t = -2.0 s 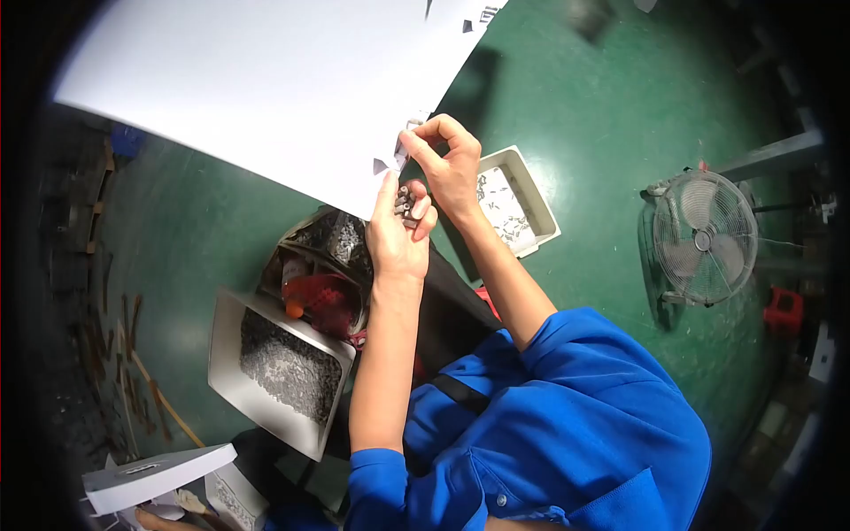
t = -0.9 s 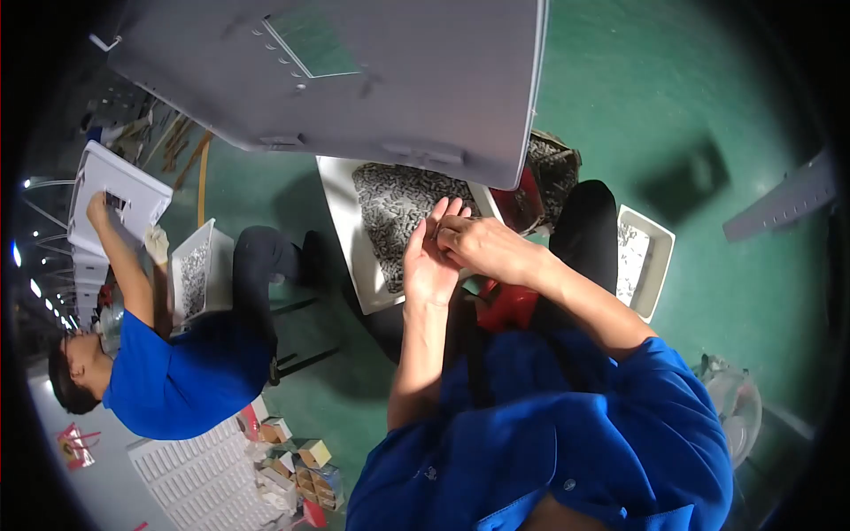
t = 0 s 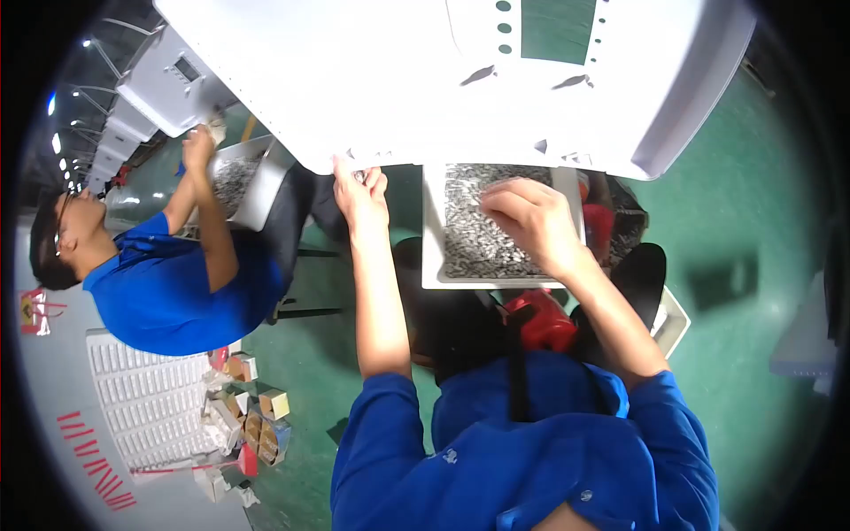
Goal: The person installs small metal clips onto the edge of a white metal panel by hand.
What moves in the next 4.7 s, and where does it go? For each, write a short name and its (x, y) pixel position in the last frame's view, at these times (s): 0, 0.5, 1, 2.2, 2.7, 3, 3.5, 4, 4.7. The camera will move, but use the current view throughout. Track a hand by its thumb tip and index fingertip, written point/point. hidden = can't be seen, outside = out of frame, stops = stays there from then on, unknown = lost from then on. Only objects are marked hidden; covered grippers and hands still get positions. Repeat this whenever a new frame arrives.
white metal panel: (445, 77) (505, 91) (550, 101) (592, 123) (628, 137) (651, 147) (650, 150) (653, 163) (708, 172)
handful of small gray clips: (361, 177) (508, 229) (544, 235) (539, 211) hidden hidden hidden hidden hidden
left hand: (332, 152)/(359, 159) (506, 199)/(518, 196) (537, 202)/(553, 212) (533, 180)/(551, 176) (538, 178)/(543, 170) (559, 175)/(568, 168) (578, 173)/(585, 169) (593, 169)/(597, 170) (638, 198)/(642, 199)
right hand: (494, 212)/(494, 204) (569, 184)/(576, 177) (598, 198)/(603, 189) (543, 226)/(552, 213) (567, 249)/(566, 234) (617, 216)/(621, 202) (625, 210)/(623, 194) (649, 202)/(648, 185) (678, 228)/(686, 222)

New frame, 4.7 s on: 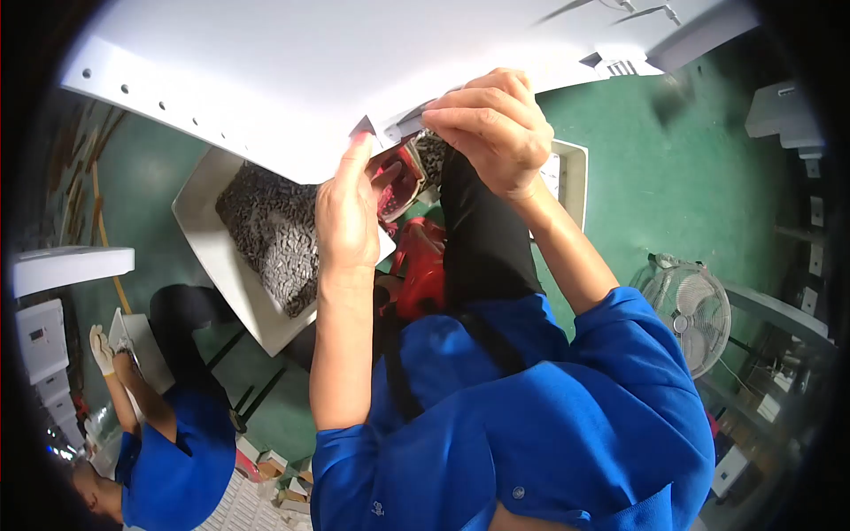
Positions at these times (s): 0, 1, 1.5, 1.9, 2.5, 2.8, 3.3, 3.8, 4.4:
white metal panel: (352, 56) outside outside outside (655, 36) stops
handful of small gray clips: hidden hidden hidden hidden hidden hidden (281, 266) (273, 270) (263, 250)
left hand: (361, 135)/(382, 121) (576, 94)/(584, 88) (597, 87)/(602, 86) (602, 79)/(606, 82) (289, 231)/(289, 239) (363, 210)/(348, 202) (254, 257)/(261, 244) (241, 261)/(251, 238) (235, 234)/(243, 208)
right hand: (438, 125)/(439, 113) (603, 95)/(604, 91) (630, 85)/(625, 83) (629, 81)/(630, 78) (627, 94)/(633, 78) (540, 167)/(539, 147) (311, 249)/(307, 243) (252, 249)/(246, 245) (169, 233)/(161, 227)

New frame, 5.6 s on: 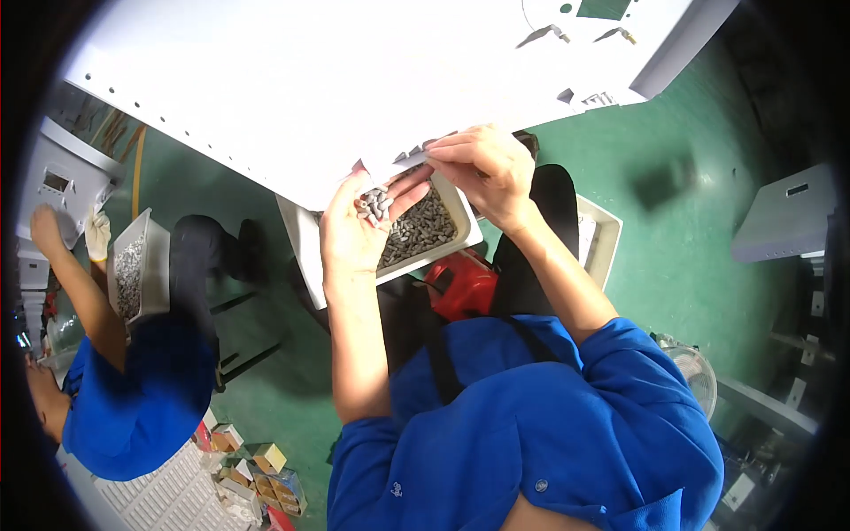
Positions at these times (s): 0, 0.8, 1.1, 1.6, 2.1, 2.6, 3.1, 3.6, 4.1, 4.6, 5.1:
white metal panel: (359, 73) (363, 69) (374, 69) (438, 60) (483, 58) (503, 55) (562, 81) (743, 193) stops
handful of small gray clips: (373, 204) (399, 201) (392, 194) (407, 179) (433, 171) (446, 175) hidden hidden hidden hidden hidden
handful of small gray clips: hidden hidden hidden hidden hidden hidden hidden hidden (388, 216) (370, 216) (359, 228)
left hand: (362, 168)/(394, 153) (379, 164)/(409, 146) (372, 158)/(397, 141) (391, 137)/(413, 125) (431, 136)/(446, 130) (447, 136)/(459, 131) (417, 174)/(413, 174) (429, 223)/(421, 220) (376, 195)/(387, 193) (341, 197)/(379, 186) (345, 204)/(362, 190)
right hand: (437, 160)/(440, 152) (445, 177)/(451, 162) (424, 208)/(418, 185) (456, 165)/(458, 153) (499, 146)/(500, 140) (512, 146)/(516, 143) (524, 140)/(540, 123) (513, 203)/(515, 198) (395, 203)/(390, 187) (402, 182)/(400, 177) (373, 211)/(374, 194)

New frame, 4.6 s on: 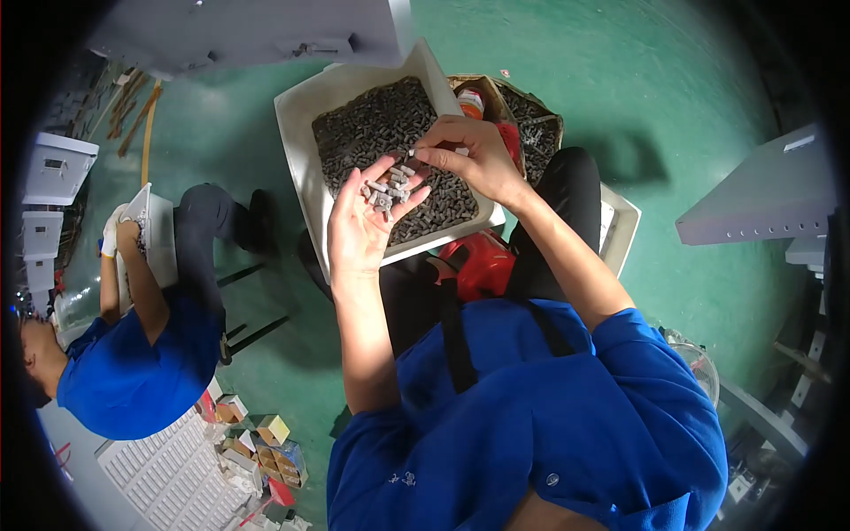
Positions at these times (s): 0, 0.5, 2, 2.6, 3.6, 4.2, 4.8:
white metal panel: (252, 33) (252, 33) (252, 33) (252, 33) (252, 33) (252, 33) (475, 11)
handful of small gray clips: (388, 190) (374, 202) hidden hidden hidden hidden hidden
left hand: (357, 169)/(398, 158) (361, 176)/(379, 162) (397, 194)/(396, 193) (386, 187)/(383, 182) (363, 198)/(358, 194) (364, 182)/(363, 174) (366, 75)/(359, 62)
right hand: (423, 155)/(422, 149) (391, 184)/(393, 167) (529, 191)/(524, 172) (396, 185)/(397, 181) (412, 201)/(414, 196) (393, 194)/(383, 180) (452, 62)/(453, 50)

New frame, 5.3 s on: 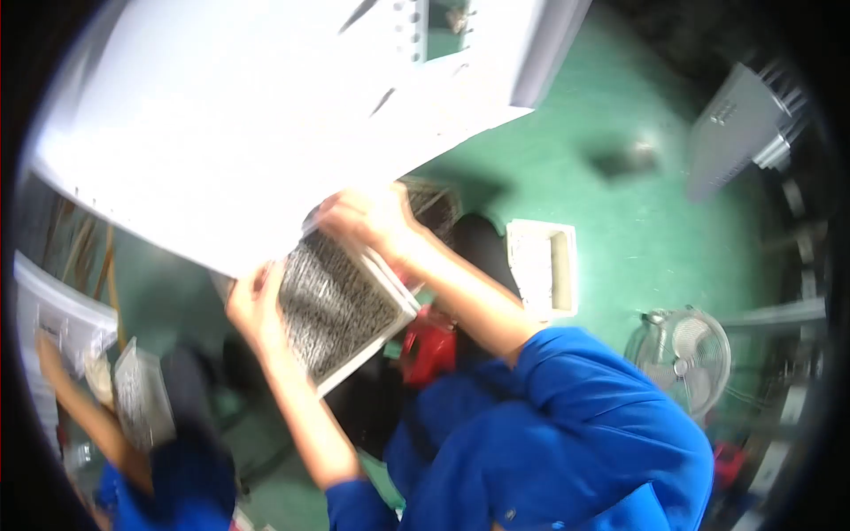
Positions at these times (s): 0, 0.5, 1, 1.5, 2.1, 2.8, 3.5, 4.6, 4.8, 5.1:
white metal panel: (279, 113) (318, 56) (290, 105) (289, 116) (303, 113) (374, 111) (464, 116) (608, 154) stops
handful of small gray clips: hidden hidden hidden hidden hidden hidden hidden (333, 309) (306, 315) (296, 323)
left hand: (277, 263)/(269, 256) (328, 295)/(333, 281) (355, 263)/(339, 244) (363, 264)/(350, 248) (384, 267)/(374, 252) (413, 262)/(404, 249) (452, 252)/(439, 235) (323, 296)/(331, 297) (289, 314)/(301, 291) (258, 329)/(283, 292)
right hand: (335, 221)/(334, 216) (350, 302)/(333, 291) (416, 234)/(420, 224) (413, 233)/(417, 225) (434, 225)/(439, 218) (459, 225)/(461, 219) (487, 204)/(492, 201) (404, 321)/(400, 315) (374, 319)/(366, 316) (324, 312)/(313, 302)

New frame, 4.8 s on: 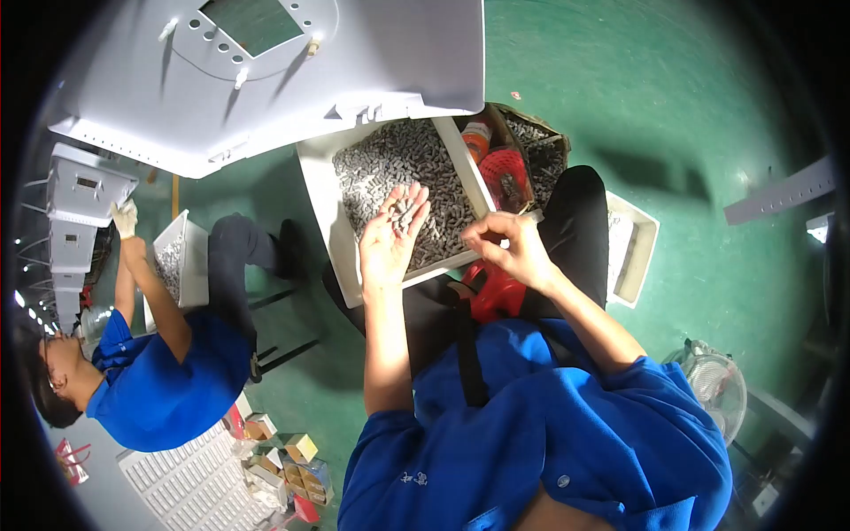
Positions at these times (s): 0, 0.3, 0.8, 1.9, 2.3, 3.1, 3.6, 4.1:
white metal panel: (272, 77) (272, 77) (272, 77) (272, 77) (272, 77) (394, 101) (472, 66) (436, 69)
handful of small gray clips: (401, 214) (392, 219) (387, 235) (389, 231) (305, 150) (355, 227) (479, 232) (507, 230)
left hand: (383, 208)/(403, 189) (347, 214)/(388, 183) (335, 231)/(385, 201) (372, 221)/(382, 189) (276, 132)/(304, 128) (344, 198)/(362, 189) (468, 200)/(495, 199) (493, 203)/(527, 210)
right hand: (477, 241)/(469, 235) (429, 217)/(422, 203) (403, 218)/(395, 209) (443, 214)/(421, 211) (444, 228)/(422, 230) (475, 342)/(469, 338) (559, 212)/(578, 208) (558, 191)/(570, 189)

